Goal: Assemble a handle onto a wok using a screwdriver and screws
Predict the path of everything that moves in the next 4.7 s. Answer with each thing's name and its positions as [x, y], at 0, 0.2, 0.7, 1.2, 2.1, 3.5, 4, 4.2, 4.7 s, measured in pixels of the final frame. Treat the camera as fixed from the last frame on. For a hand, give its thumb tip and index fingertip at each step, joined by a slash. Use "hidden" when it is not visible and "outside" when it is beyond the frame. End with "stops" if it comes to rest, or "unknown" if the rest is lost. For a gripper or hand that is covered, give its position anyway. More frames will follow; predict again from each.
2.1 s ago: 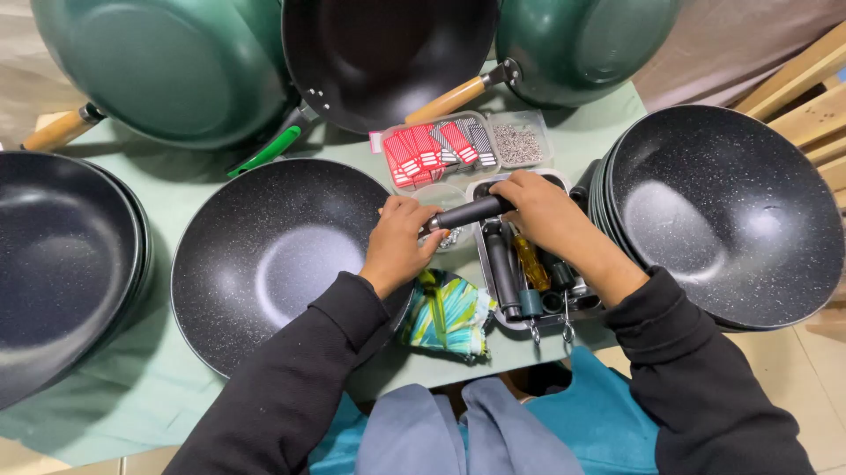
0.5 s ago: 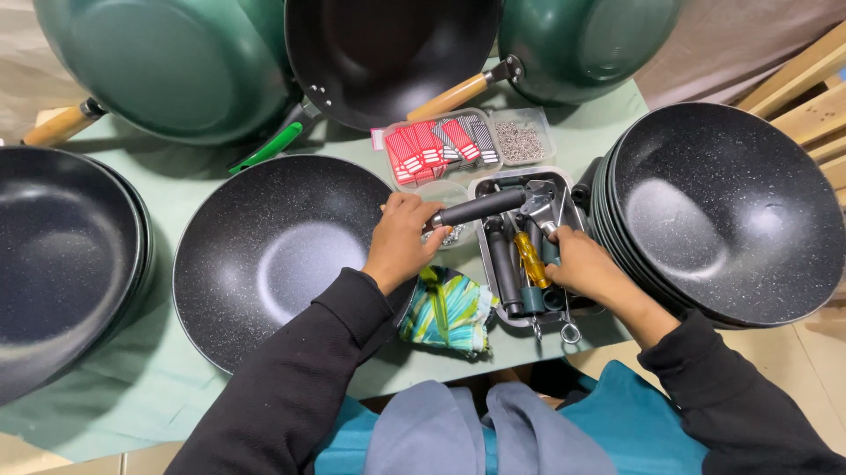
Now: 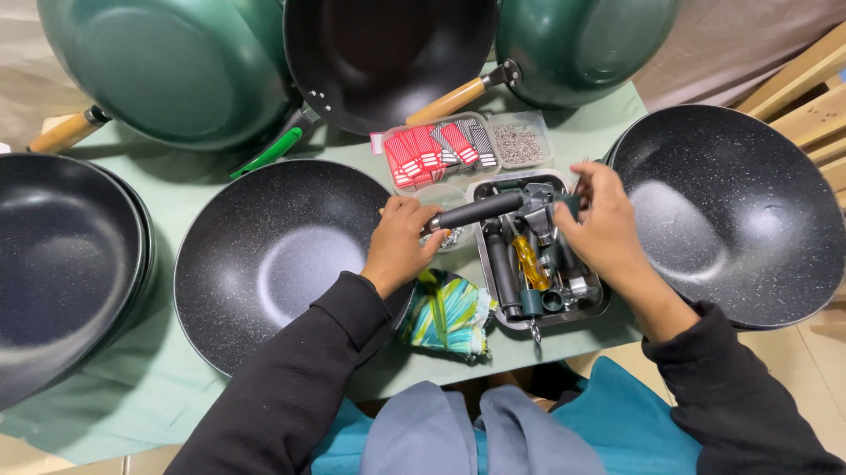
green end cap with eye bolt: [568, 211] [563, 192] [542, 195] [539, 197] [550, 191] hidden [527, 196] [526, 198] [534, 196]
right hand: [564, 205]/[575, 169] [550, 190]/[568, 161] [533, 205]/[549, 177] [525, 220]/[533, 206] [558, 176]/[550, 169] [532, 199]/[521, 181] [532, 211]/[517, 187] [523, 216]/[511, 185] [523, 217]/[536, 165]

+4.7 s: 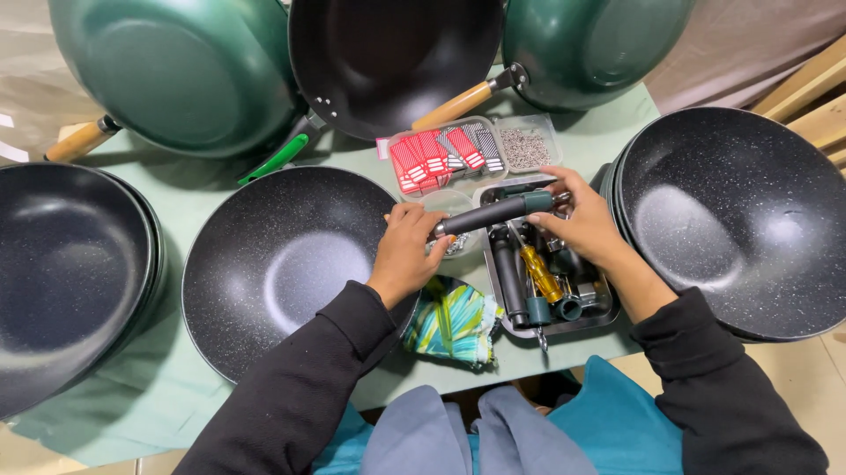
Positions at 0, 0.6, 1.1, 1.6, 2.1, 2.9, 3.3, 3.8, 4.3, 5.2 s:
right hand: [531, 222]/[544, 169] [534, 202]/[534, 179] [546, 200]/[536, 188] [540, 195]/[532, 182] [540, 195]/[533, 179] [542, 191]/[534, 178] [549, 190]/[538, 171] [545, 195]/[535, 176] [546, 190]/[535, 180] [546, 190]/[536, 185]

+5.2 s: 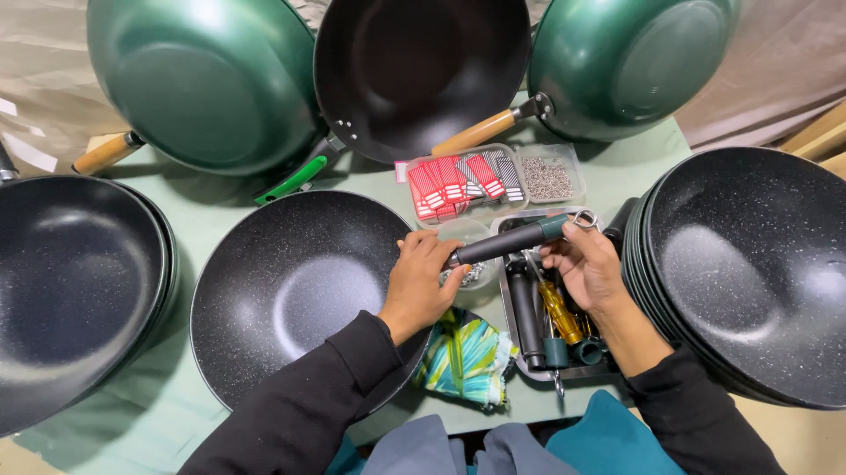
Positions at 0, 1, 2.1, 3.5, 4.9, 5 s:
left hand: [465, 267]/[458, 247] [466, 268]/[458, 247] [466, 268]/[458, 247] [467, 269]/[458, 247] [543, 254]/[551, 217] [544, 253]/[549, 217]
right hand: [566, 226]/[555, 220] [562, 225]/[558, 226] [561, 227]/[553, 221] [553, 223]/[549, 233] [598, 224]/[587, 205] [596, 224]/[586, 205]

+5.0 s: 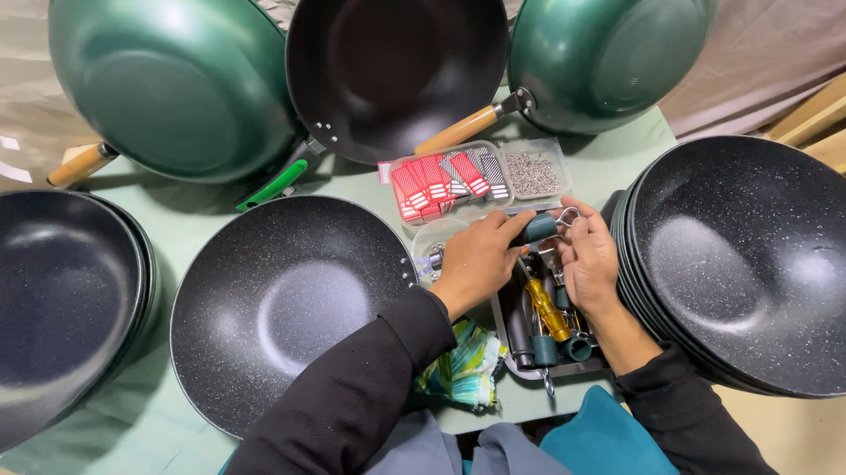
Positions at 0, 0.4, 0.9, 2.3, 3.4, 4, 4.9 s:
left hand: [526, 251]/[530, 214] [525, 251]/[531, 214] [522, 250]/[528, 213] [455, 276]/[452, 238] [434, 283]/[430, 262] stops

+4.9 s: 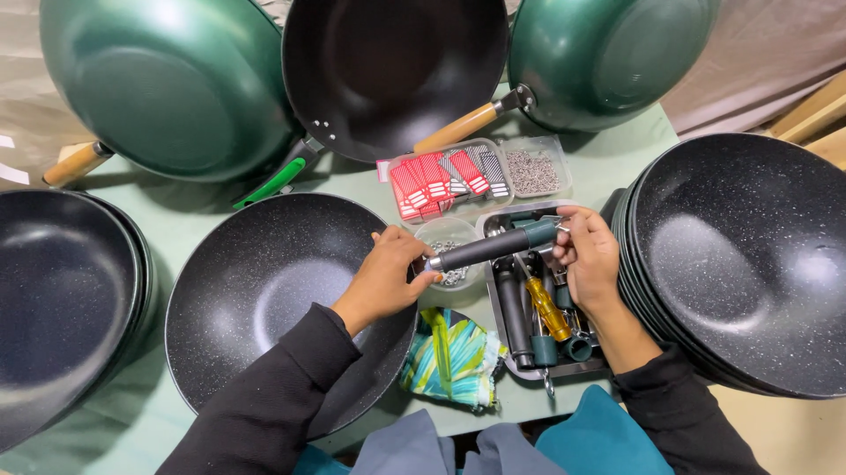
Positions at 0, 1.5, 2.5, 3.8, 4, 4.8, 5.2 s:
right hand: [577, 215]/[562, 210] [570, 212]/[555, 202] [562, 210]/[558, 196] stops

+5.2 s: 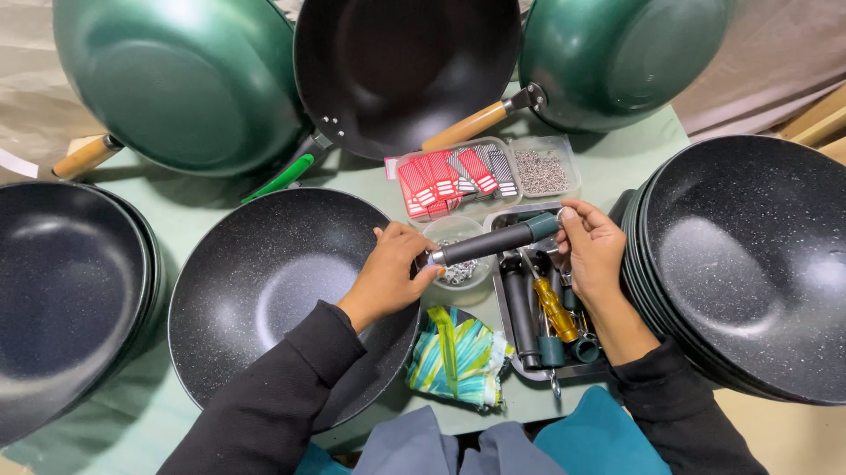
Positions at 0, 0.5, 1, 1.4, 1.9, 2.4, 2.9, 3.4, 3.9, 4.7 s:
right hand: [566, 211]/[564, 200] [569, 218]/[564, 201] [568, 216]/[558, 218] [571, 212]/[563, 204] [571, 219]/[560, 210] [575, 212]/[564, 198] [572, 217]/[560, 214] [570, 212]/[561, 204] stops

